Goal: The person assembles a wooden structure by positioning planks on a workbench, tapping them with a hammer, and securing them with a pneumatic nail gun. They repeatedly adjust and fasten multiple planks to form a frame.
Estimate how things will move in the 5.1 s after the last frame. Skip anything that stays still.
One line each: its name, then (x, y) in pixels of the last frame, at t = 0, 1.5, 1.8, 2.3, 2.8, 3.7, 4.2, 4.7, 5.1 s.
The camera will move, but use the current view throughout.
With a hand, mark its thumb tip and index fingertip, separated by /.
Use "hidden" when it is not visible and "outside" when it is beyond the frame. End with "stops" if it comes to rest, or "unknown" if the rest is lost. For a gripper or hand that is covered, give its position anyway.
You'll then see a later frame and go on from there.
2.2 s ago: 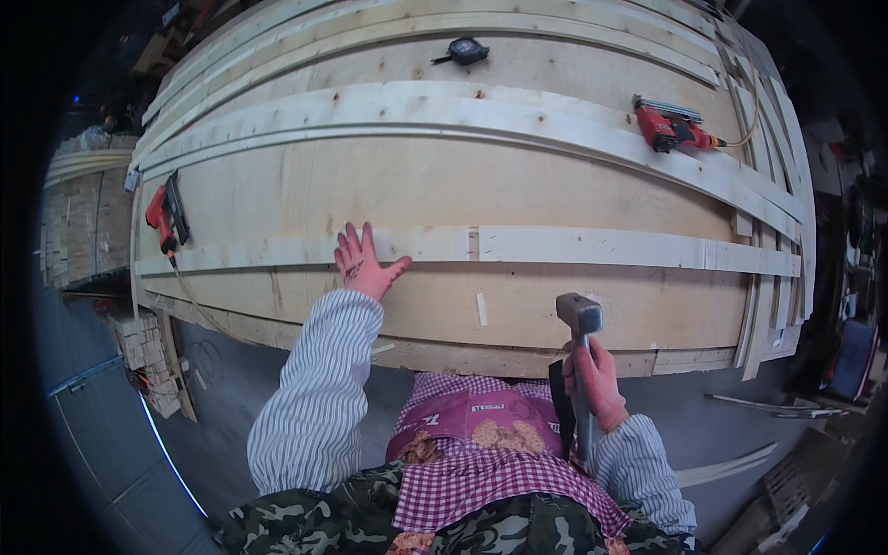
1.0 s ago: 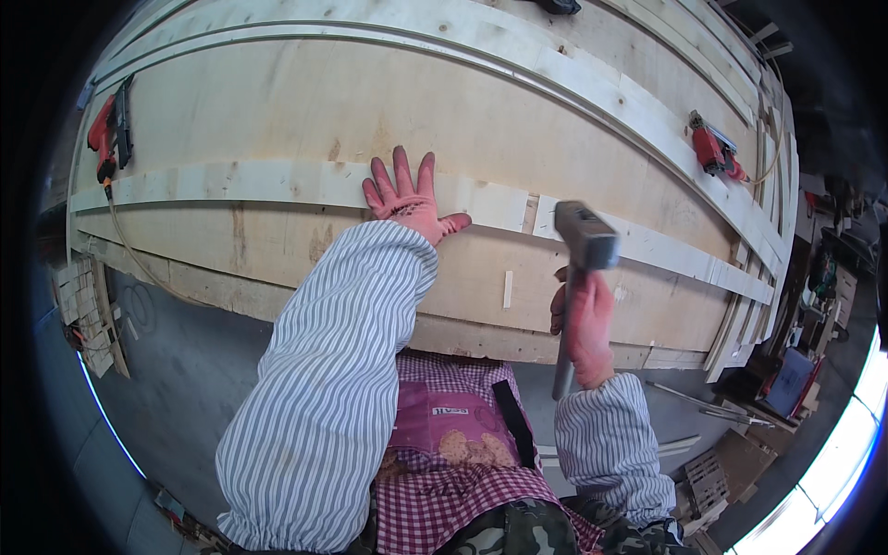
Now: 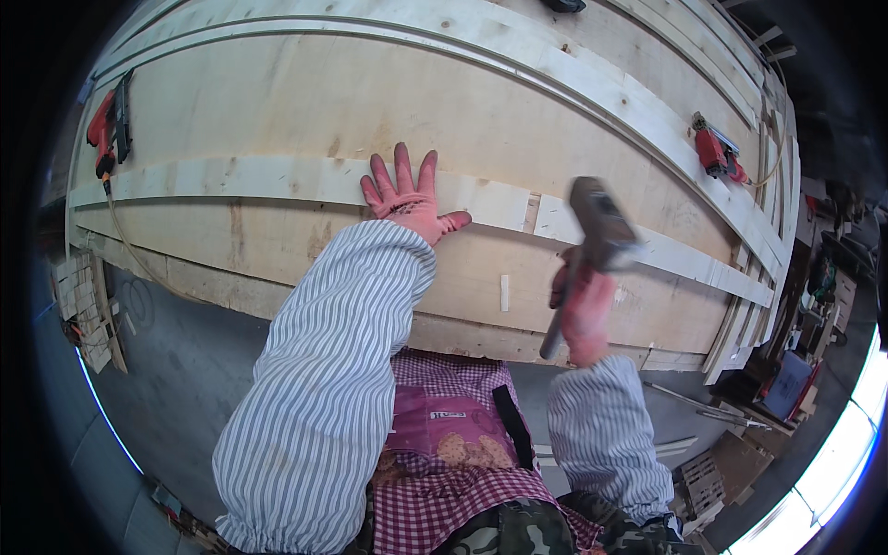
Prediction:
long thick wooden plank: (437, 191) (387, 179) (342, 269) (279, 390) (448, 420) (440, 540) (540, 548) outside (573, 512)
steel hammer with gray handle: (590, 253) (599, 299) stops
left hand: (467, 220)/(425, 154) (359, 245)/(329, 228) (286, 298)/(319, 275) (223, 338)/(245, 312) (512, 420)/(526, 438) (469, 544)/(468, 549) (606, 550)/outside outside (604, 551)/outside
right hand: (583, 239)/(560, 250) (646, 265)/(653, 229) (672, 350)/(682, 309) (699, 457)/(725, 453) (704, 483)/(710, 481) outside unknown

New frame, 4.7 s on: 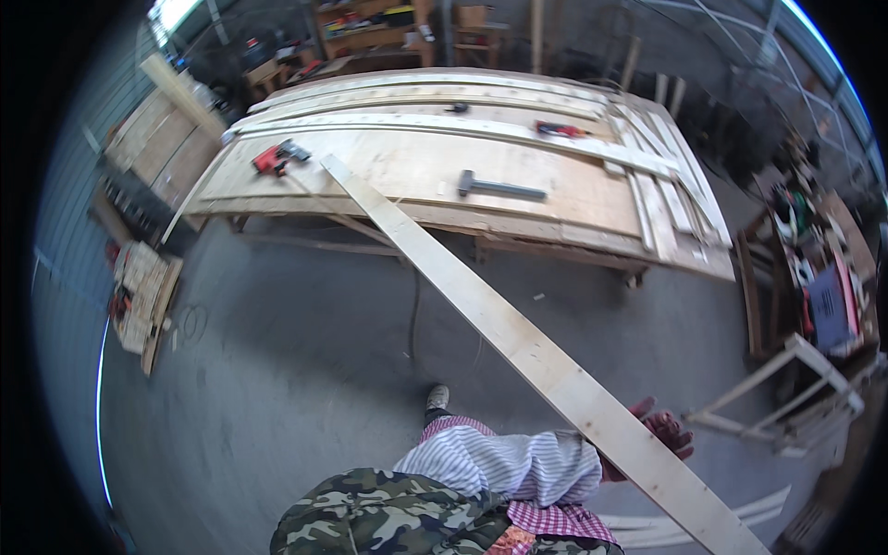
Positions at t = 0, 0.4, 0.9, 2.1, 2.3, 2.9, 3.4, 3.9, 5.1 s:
long thick wooden plank: (569, 388) (543, 394) (533, 353) (535, 367) (535, 374) (535, 368) (543, 375) (568, 450) outside
left hand: (655, 400)/(661, 417) (632, 432)/(607, 453) (549, 381)/(556, 399) (539, 368)/(545, 386) (544, 372)/(549, 388) (587, 388)/(558, 399) (627, 454)/(587, 461) (638, 554)/outside outside

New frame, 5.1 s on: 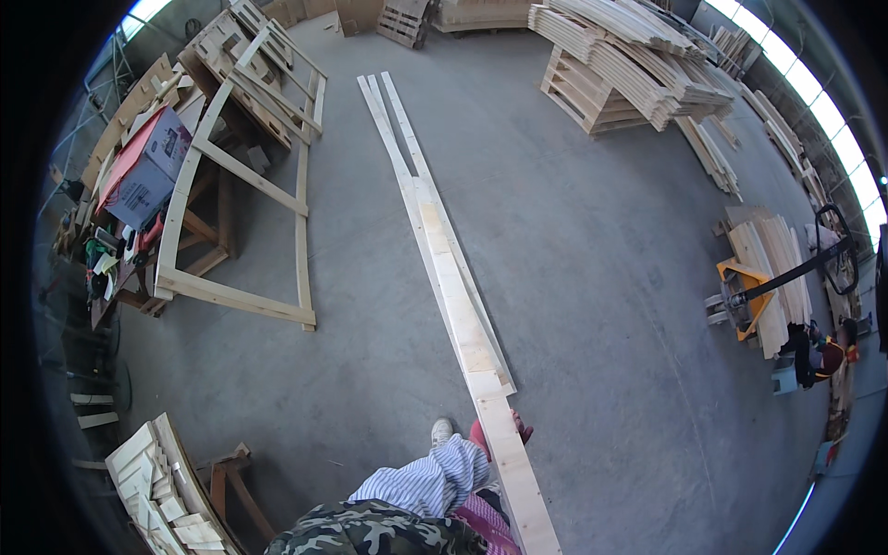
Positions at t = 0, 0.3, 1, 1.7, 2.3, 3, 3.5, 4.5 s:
long thick wooden plank: (488, 395) (497, 366) (500, 314) (474, 276) (473, 234) (489, 244) stops
left hand: (499, 408)/(507, 413) (471, 360)/(492, 374) (557, 444)/(569, 441) (511, 333)/(518, 340) (382, 416)/(381, 423) (402, 502)/(404, 501) outside (512, 510)/(529, 521)
right hand: outside outside (529, 359)/(540, 344) (591, 528)/(574, 527) (577, 388)/(572, 399) (579, 487)/(578, 488) (593, 504)/(591, 506) (600, 427)/(604, 419)

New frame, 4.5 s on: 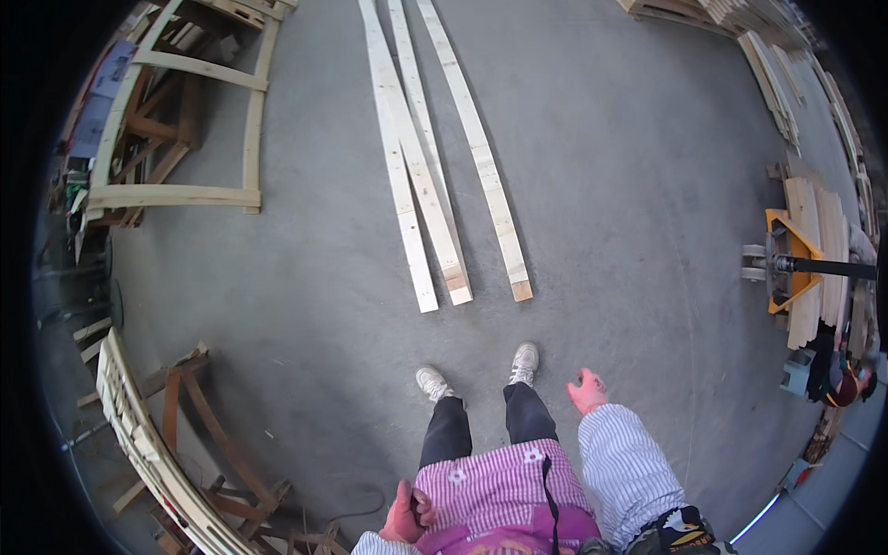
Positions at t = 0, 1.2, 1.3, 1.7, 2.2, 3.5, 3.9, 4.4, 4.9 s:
long thick wooden plank: (472, 125) (460, 211) (453, 212) (367, 96) stops
left hand: (399, 483)/(418, 502) (406, 436)/(436, 440) (407, 436)/(437, 440) (407, 443)/(437, 439) (421, 455)/(424, 427) unknown
right hand: (566, 385)/(577, 373) (499, 313)/(511, 304) (496, 315)/(498, 312) (527, 342)/(532, 346) (537, 398)/(537, 394) (533, 435)/(542, 425) (518, 428)/(525, 418) (498, 328)/(508, 329) (315, 391)/(322, 384)

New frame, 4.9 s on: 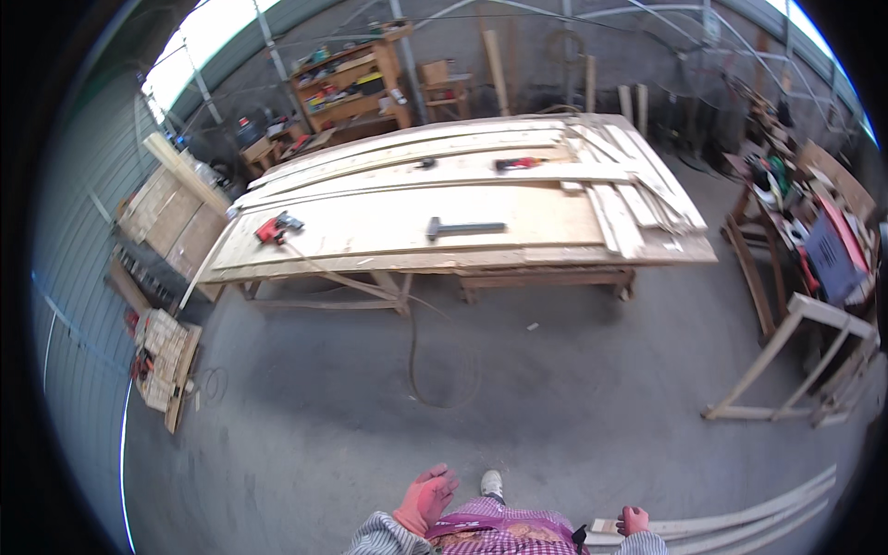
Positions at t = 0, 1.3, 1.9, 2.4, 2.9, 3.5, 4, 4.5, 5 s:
steel hammer with gray handle: (461, 229) (461, 229) (461, 229) (460, 237) (454, 241) (463, 236) (570, 216) (601, 207) (599, 212)
small wood scrap: hidden (365, 261) (365, 261) (367, 272) (412, 235) (418, 258) hidden hidden hidden
small wood scrap: hidden (414, 237) (414, 237) (414, 237) (413, 237) (415, 259) hidden hidden hidden
left hand: (447, 479)/(447, 464) (411, 282)/(409, 287) (384, 278)/(375, 280) (365, 287)/(359, 282) (411, 253)/(410, 251) (411, 273)/(409, 273) (382, 315)/(375, 315) (419, 296)/(412, 299) (420, 308)/(413, 311)
right hand: (623, 509)/(621, 510) (551, 312)/(551, 319) (505, 249)/(511, 236) (506, 247)/(507, 240) (491, 250)/(499, 250) (484, 248)/(491, 255) (586, 238)/(593, 244) (629, 205)/(631, 201) (595, 198)/(594, 181)

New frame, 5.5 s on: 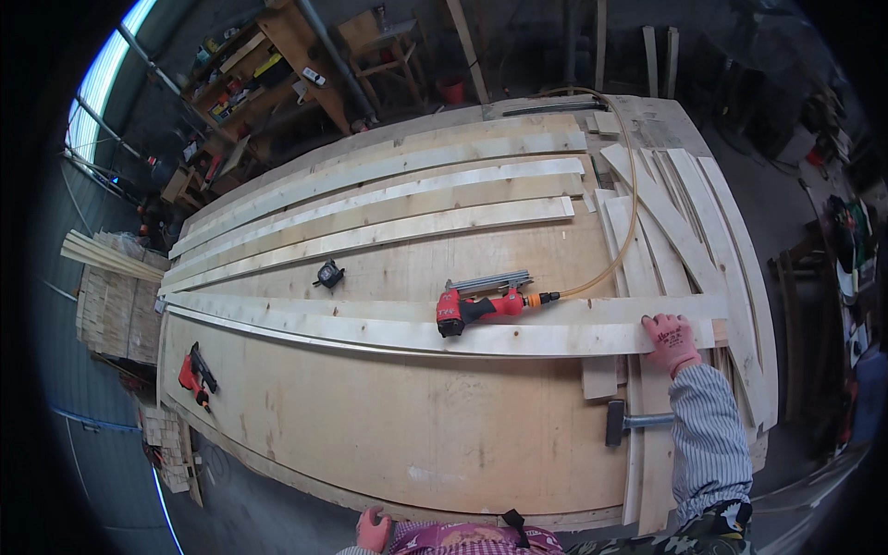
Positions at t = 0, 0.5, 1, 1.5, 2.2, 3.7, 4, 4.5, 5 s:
red nail gun with silver magazine: (480, 302) (480, 302) (486, 294) (568, 333) (659, 422) hidden hidden (639, 424) (639, 424)
long thin wooden plank: (347, 329) (335, 319) (338, 323) (338, 323) (338, 323) (288, 356) (277, 401) (308, 413) (311, 433)
left hand: (389, 516)/(379, 506) (403, 432)/(358, 428) (421, 412)/(368, 420) (422, 407)/(371, 415) (417, 415)/(363, 415) (388, 405)/(375, 405) (309, 436)/(335, 418) (325, 464)/(337, 468) (323, 482)/(331, 481)
right hand: (650, 358)/(648, 323) (633, 341)/(637, 306) (512, 310)/(505, 290) (590, 338)/(590, 328) (672, 415)/(664, 409) (707, 420)/(698, 418) (752, 481)/(741, 474) (702, 498)/(694, 485) (694, 488)/(686, 474)

